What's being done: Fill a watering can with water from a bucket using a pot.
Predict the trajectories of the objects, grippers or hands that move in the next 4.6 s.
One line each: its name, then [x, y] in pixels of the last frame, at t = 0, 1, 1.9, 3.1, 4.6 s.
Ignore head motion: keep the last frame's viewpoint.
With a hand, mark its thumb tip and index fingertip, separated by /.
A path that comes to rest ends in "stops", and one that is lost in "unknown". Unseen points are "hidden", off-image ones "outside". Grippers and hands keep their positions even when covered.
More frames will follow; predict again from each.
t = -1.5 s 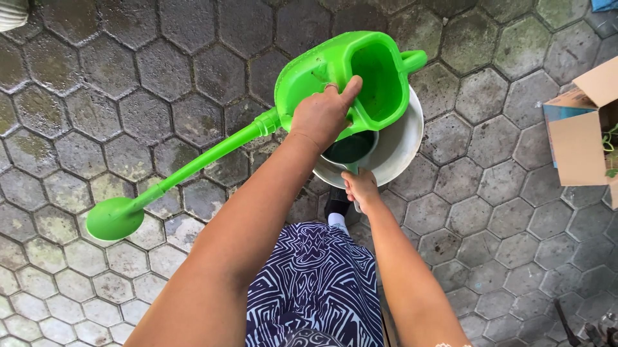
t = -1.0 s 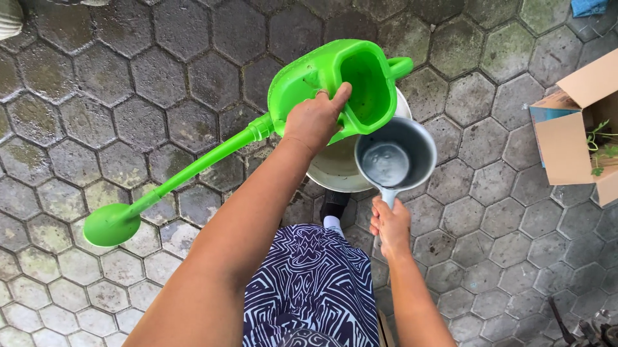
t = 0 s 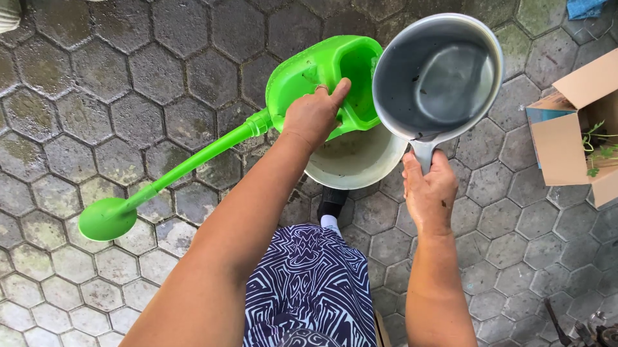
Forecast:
gray pot with handle: [438, 79] [437, 75] [440, 69] [442, 65] [433, 57]
right hand: [408, 155]/[409, 160] [412, 154]/[413, 157] [417, 149]/[420, 151] [418, 149]/[426, 138] [407, 149]/[419, 124]

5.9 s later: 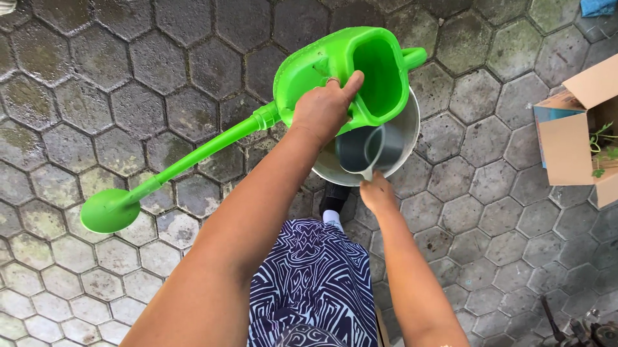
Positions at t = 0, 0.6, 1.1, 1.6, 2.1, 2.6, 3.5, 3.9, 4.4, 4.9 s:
gray pot with handle: [370, 148] [349, 145] [339, 143] [378, 150] [460, 128] [461, 79] stops
right hand: [363, 180]/[370, 177] [338, 171]/[346, 167] [332, 168]/[337, 171] [365, 191]/[368, 196] [419, 187]/[421, 191] [419, 151]/[419, 156] stops

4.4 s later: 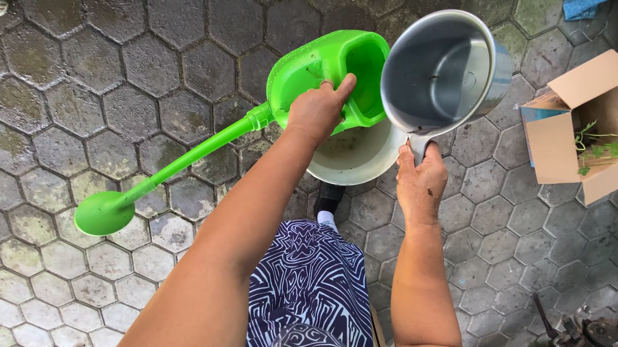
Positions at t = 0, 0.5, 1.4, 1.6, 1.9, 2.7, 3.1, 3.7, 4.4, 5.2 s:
right hand: [407, 149]/[407, 150] [407, 149]/[408, 150] [409, 144]/[412, 150] [408, 145]/[412, 151] [409, 144]/[413, 151] [411, 143]/[414, 147] [410, 144]/[414, 146] [410, 143]/[415, 145] [408, 143]/[416, 139] [408, 142]/[417, 139]

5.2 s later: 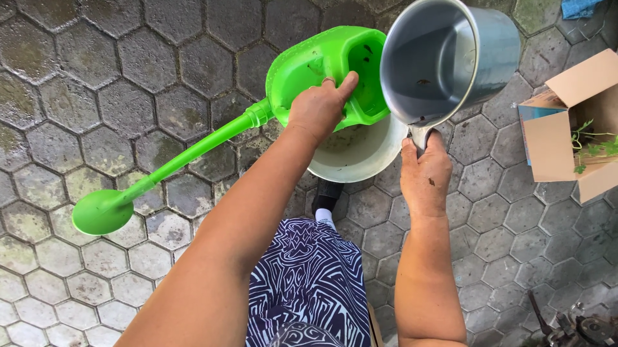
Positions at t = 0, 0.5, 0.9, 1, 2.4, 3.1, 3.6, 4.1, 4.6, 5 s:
gray pot with handle: [448, 61] [448, 60] [448, 57] [448, 57] [448, 56] [448, 55] [447, 55] [443, 56] [436, 61] [446, 122]
left hand: [338, 119]/[350, 81] [338, 119]/[348, 81] [340, 119]/[350, 80] [339, 119]/[350, 80] [339, 117]/[350, 81] [339, 118]/[351, 81] [338, 117]/[351, 80] [339, 119]/[351, 80] [340, 118]/[350, 79] [336, 106]/[351, 85]
right hand: [409, 139]/[418, 136] [409, 139]/[417, 135] [408, 139]/[415, 134] [408, 138]/[415, 134] [407, 138]/[415, 133] [406, 140]/[415, 130] [405, 141]/[414, 126] [403, 142]/[414, 123] [399, 143]/[414, 124] [396, 173]/[398, 171]

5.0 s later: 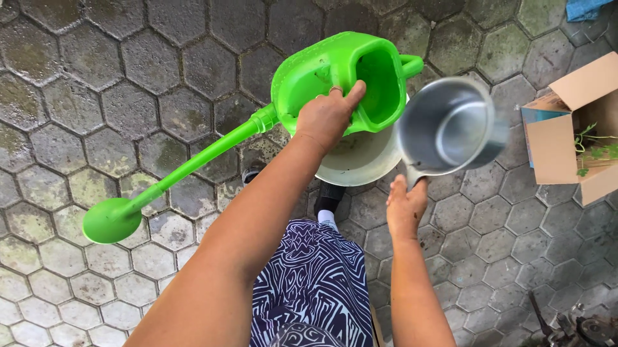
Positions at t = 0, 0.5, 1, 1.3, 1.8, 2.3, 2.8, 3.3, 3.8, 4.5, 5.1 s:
gray pot with handle: [451, 126] [373, 139] [353, 142] [347, 142] [400, 154] [454, 117] [448, 75] [451, 71] stops
left hand: [341, 110]/[356, 90] [341, 120]/[355, 86] [344, 126]/[358, 87] stops
right hand: [400, 177]/[403, 175] [359, 166]/[369, 168] [336, 170]/[337, 166] [345, 171]/[345, 174] [389, 206]/[387, 203] [416, 180]/[418, 187] [416, 146]/[422, 149] [412, 141]/[420, 144] [410, 141]/[420, 142] stops

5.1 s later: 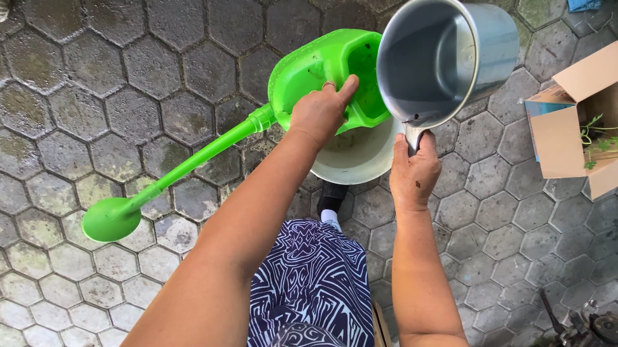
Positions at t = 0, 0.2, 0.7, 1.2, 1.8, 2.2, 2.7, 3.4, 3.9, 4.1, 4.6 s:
gray pot with handle: [445, 61] [445, 60] [443, 57] [442, 56] [442, 57] [440, 57] [437, 61] [432, 130] [338, 147] stops
left hand: [341, 123]/[350, 83] [341, 123]/[350, 83] [341, 122]/[350, 82] [341, 123]/[349, 82] [341, 123]/[351, 83] [341, 123]/[351, 83] [341, 122]/[350, 83] [340, 122]/[350, 82] [339, 107]/[350, 69] [327, 93]/[329, 54] [324, 99]/[321, 67]
right hand: [403, 135]/[415, 132] [402, 136]/[414, 131] [401, 135]/[414, 128] [401, 133]/[414, 127] [398, 136]/[412, 125] [396, 137]/[409, 125] [395, 139]/[411, 124] [391, 181]/[396, 184] [375, 127]/[388, 89] [345, 113]/[335, 59] [338, 107]/[322, 82]

